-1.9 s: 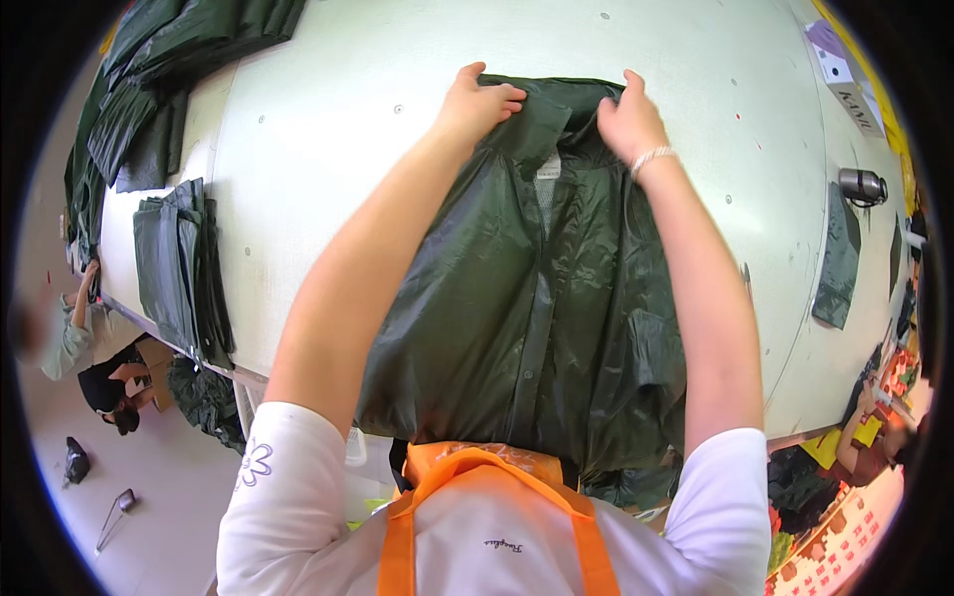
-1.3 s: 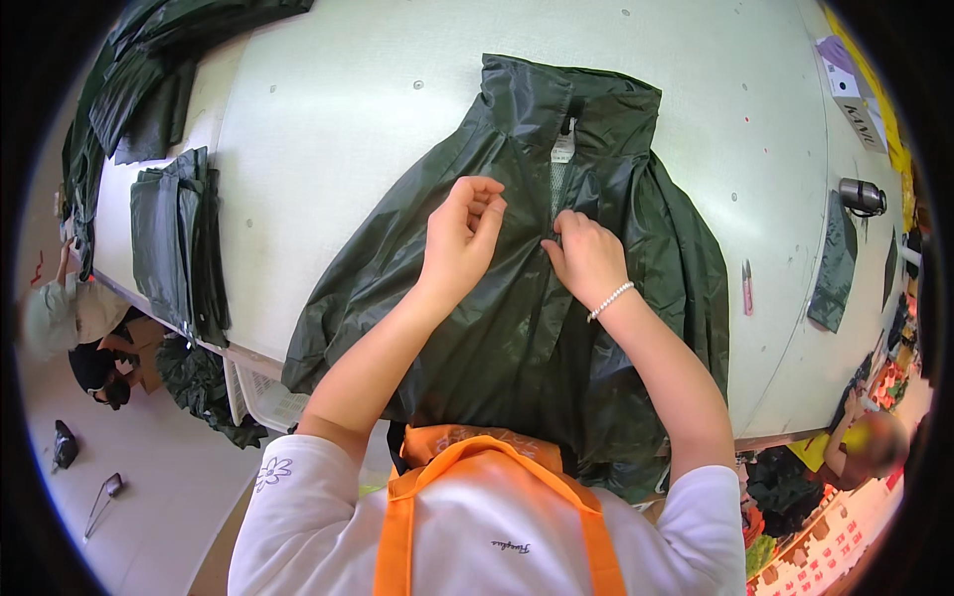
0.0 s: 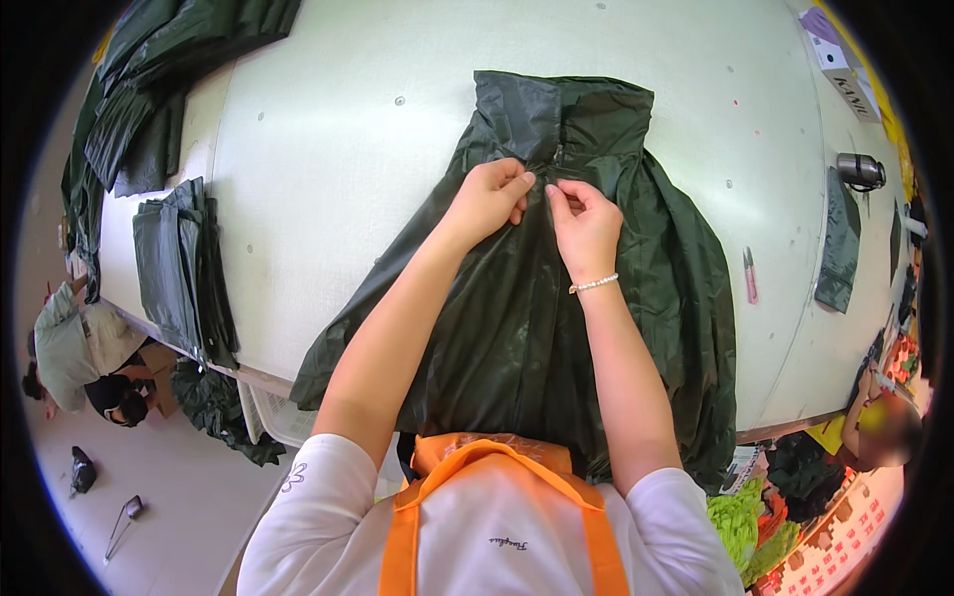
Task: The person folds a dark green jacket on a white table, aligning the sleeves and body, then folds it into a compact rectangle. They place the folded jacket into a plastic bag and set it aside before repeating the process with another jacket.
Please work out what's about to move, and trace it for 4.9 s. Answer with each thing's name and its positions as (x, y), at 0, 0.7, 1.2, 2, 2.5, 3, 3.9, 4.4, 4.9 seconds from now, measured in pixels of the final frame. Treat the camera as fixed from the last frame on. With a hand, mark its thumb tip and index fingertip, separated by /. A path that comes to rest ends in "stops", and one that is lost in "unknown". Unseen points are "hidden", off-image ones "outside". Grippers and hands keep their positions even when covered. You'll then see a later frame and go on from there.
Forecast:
dark green jacket: (529, 283) (525, 280) (526, 300) (544, 316) (576, 309) (578, 311) (561, 303) (561, 311) (554, 339)
left hand: (535, 176)/(527, 193) (526, 291)/(491, 303) (521, 344)/(508, 361) (351, 307)/(346, 306) (349, 292)/(356, 290) (263, 181)/(245, 178) (543, 364)/(524, 380) (547, 329)/(545, 326) (487, 458)/(482, 462)
right hand: (553, 190)/(557, 185) (536, 270)/(550, 271) (521, 365)/(527, 365) (721, 309)/(754, 293) (776, 263)/(799, 256) (830, 247)/(834, 250) (551, 380)/(555, 376) (555, 342)/(564, 337) (552, 450)/(564, 451)

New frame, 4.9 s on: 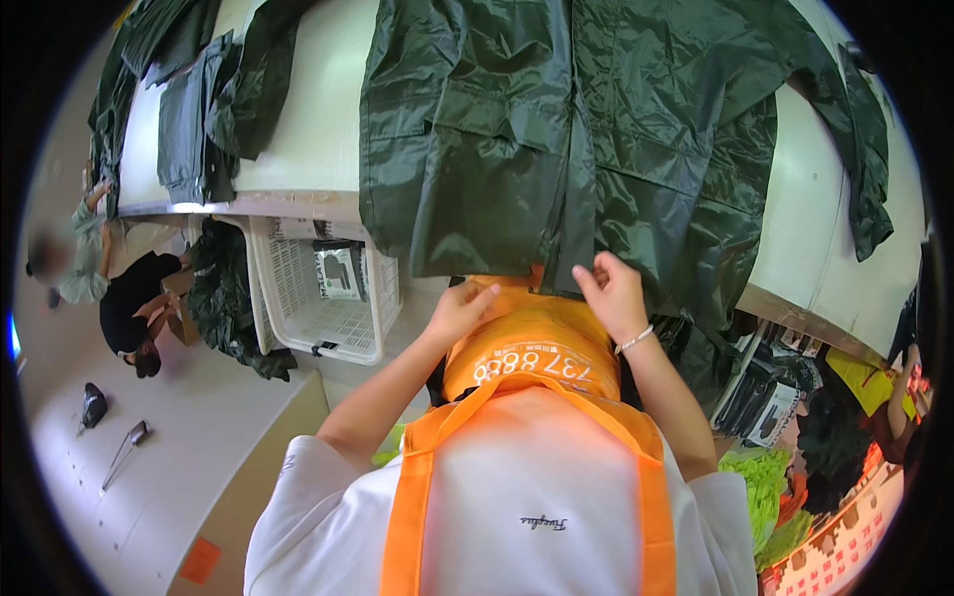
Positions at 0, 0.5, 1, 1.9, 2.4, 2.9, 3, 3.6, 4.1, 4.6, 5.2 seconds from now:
dark green jacket: (566, 119) (561, 124) (590, 94) (630, 39) (550, 85) (455, 339) (494, 324) (660, 187) (534, 77) (518, 72) (484, 63)
left hand: (495, 289)/(490, 303) (516, 265)/(523, 262) (528, 256)/(540, 256) (716, 90)/(683, 87) (744, 228)/(693, 177) unknown
right hand: (576, 271)/(592, 275) (546, 277)/(548, 268) (550, 280)/(546, 269) (786, 163)/(781, 146) (703, 85)/(692, 61) (673, 272)/(669, 246) (738, 327)/(745, 310) unknown

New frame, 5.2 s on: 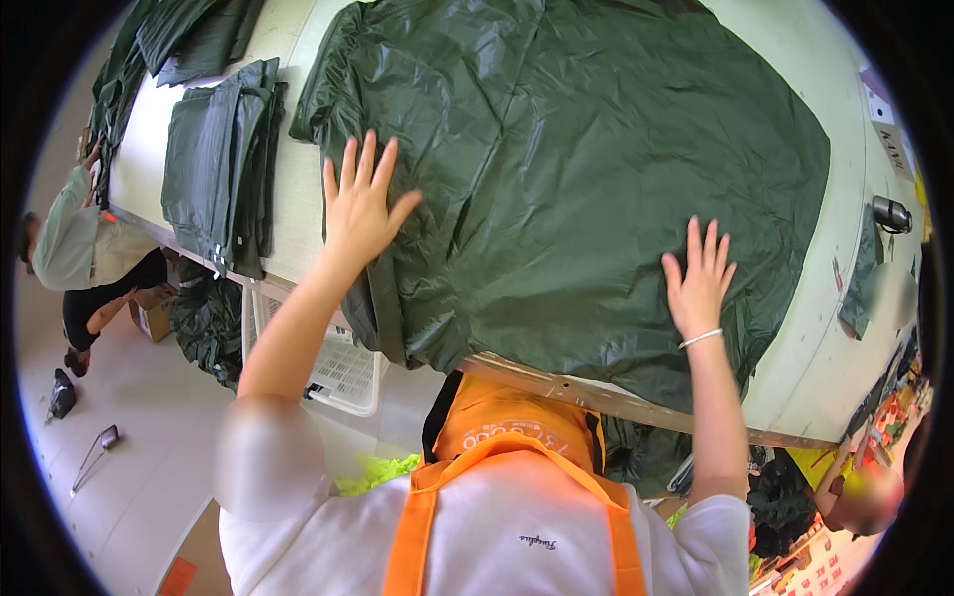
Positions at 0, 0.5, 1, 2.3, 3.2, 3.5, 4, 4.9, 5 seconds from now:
dark green jacket: (552, 186) (571, 207) (611, 200) (583, 231) (643, 261) (597, 257) (617, 161) (594, 169) (584, 168)
left hand: (406, 188)/(385, 135) (353, 321)/(335, 311) (346, 309)/(361, 304) (308, 344)/(320, 350) (265, 347)/(286, 336) (286, 351)/(308, 350) (327, 153)/(315, 136) (352, 197)/(334, 205) (362, 189)/(339, 196)
right hand: (667, 256)/(695, 220) (767, 381)/(773, 379) (764, 387)/(759, 381) (674, 433)/(685, 409) (780, 434)/(783, 424) (759, 424)/(759, 417) (804, 307)/(792, 297) (732, 337)/(746, 324) (647, 350)/(662, 322)

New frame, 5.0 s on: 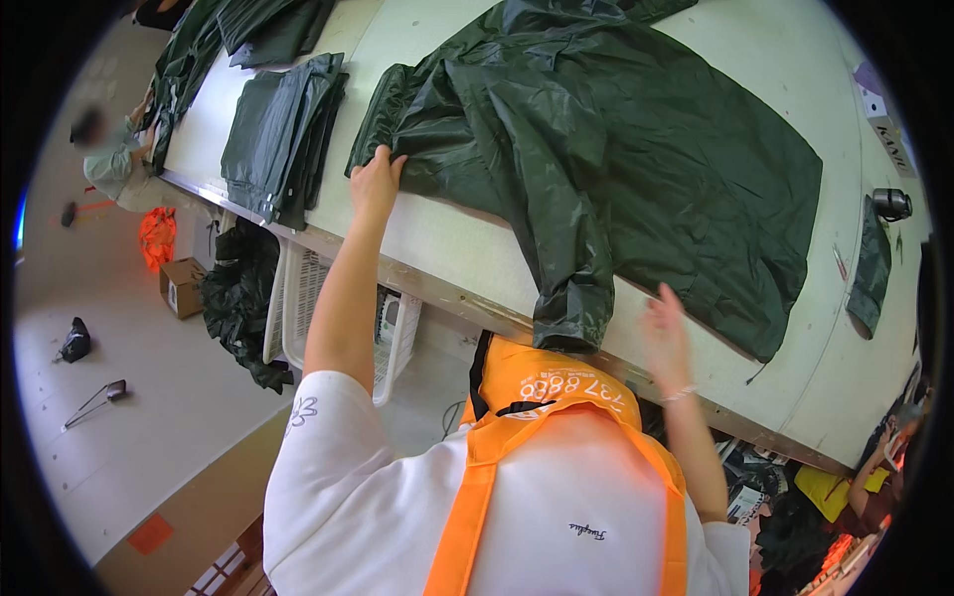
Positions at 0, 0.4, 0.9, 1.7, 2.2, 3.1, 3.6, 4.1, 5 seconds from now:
dark green jacket: (596, 164) (595, 172) (631, 180) (619, 168) (626, 169) (590, 250) (565, 242) (596, 249) (631, 264)
left hand: (407, 159)/(387, 163) (385, 190)/(372, 183) (569, 193)/(588, 148) (518, 94)/(500, 44) (513, 30)/(493, 18) (486, 281)/(472, 238) (490, 278)/(479, 245) (427, 149)/(411, 118) (556, 245)/(542, 181)
right hand: (649, 311)/(663, 289) (754, 312)/(755, 301) (779, 298)/(776, 304) (771, 198)/(773, 184) (783, 159)/(775, 138) (715, 121)/(715, 120) (733, 75)/(753, 89) unknown

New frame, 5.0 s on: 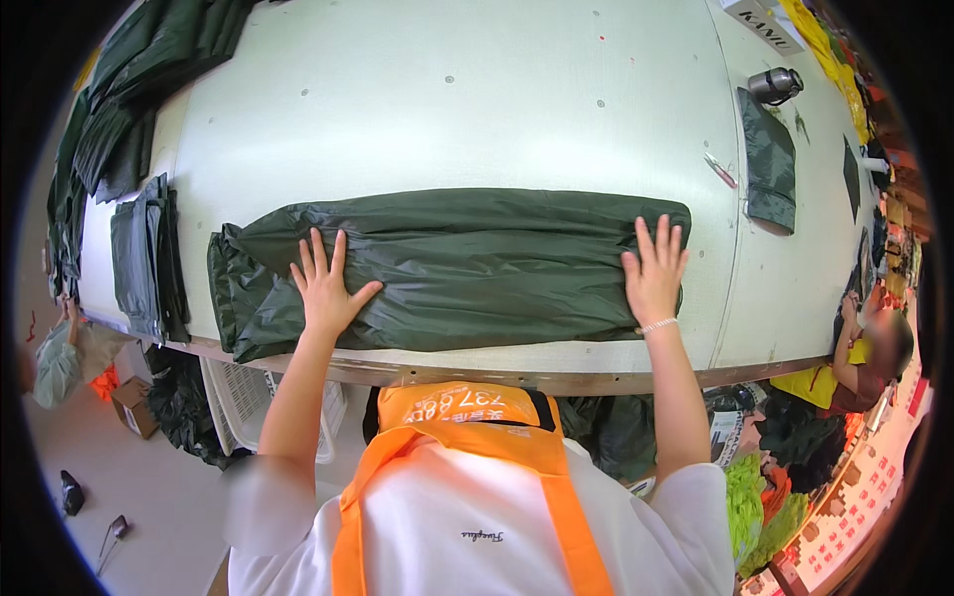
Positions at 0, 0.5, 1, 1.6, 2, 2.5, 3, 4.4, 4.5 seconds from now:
dark green jacket: (462, 268) (454, 238) (412, 253) (363, 234) (329, 248) (292, 252) (279, 256) stops
folded dark green garment: outside outside outside outside outside outside outside (257, 94) (251, 97)
folded dark green garment: hidden hidden hidden hidden hidden outside outside (263, 148) (246, 99)
left hand: (376, 283)/(338, 231) (530, 288)/(545, 225) (520, 242)/(529, 232) (401, 202)/(430, 210) (378, 219)/(385, 216) (374, 285)/(364, 203) (391, 294)/(387, 221) (398, 284)/(392, 203) (397, 282)/(388, 203)
right hand: (623, 252)/(642, 219) (635, 254)/(687, 245) (539, 271)/(577, 220) (472, 272)/(482, 228) (435, 223)/(437, 184) (410, 218)/(422, 179) outside (275, 65)/(307, 50) (264, 69)/(284, 61)

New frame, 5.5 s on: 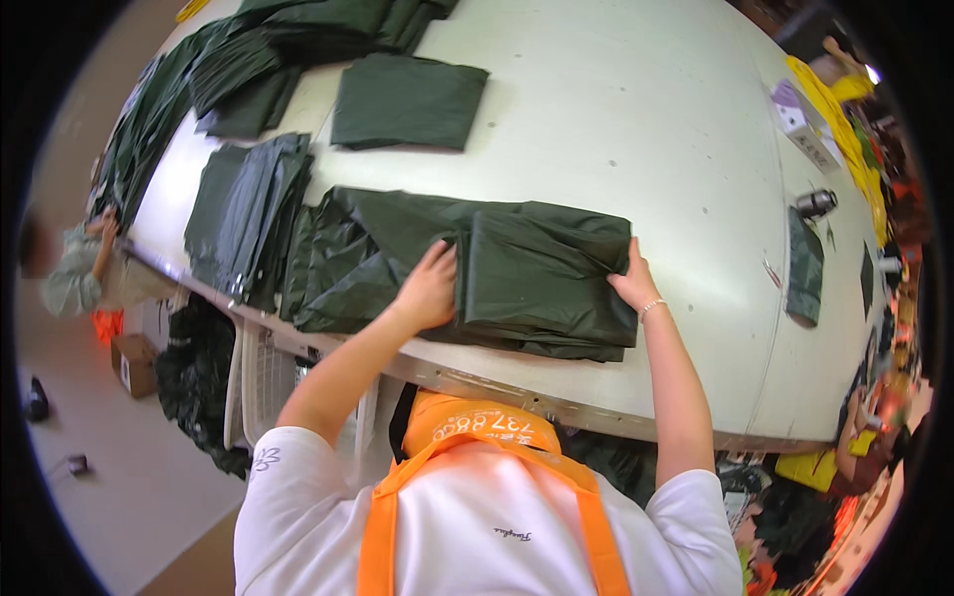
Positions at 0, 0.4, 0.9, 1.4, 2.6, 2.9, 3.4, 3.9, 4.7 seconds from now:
dark green jacket: (417, 261) (417, 261) (415, 270) (533, 257) (552, 321) (551, 321) (551, 322) (547, 320) (524, 259)
left hand: (461, 287)/(469, 261) (374, 222)/(363, 208) (296, 283)/(311, 277) (562, 337)/(574, 319) (537, 401)/(525, 388) (540, 400)/(528, 385) (539, 401)/(525, 385) (509, 363)/(484, 350) (483, 323)/(459, 298)
right hand: (609, 274)/(636, 234) (551, 289)/(553, 247) (548, 287)/(551, 245) (593, 272)/(587, 250) (603, 314)/(613, 314) (600, 311)/(593, 320) (605, 317)/(601, 311) (585, 337)/(636, 321) (530, 311)/(556, 257)

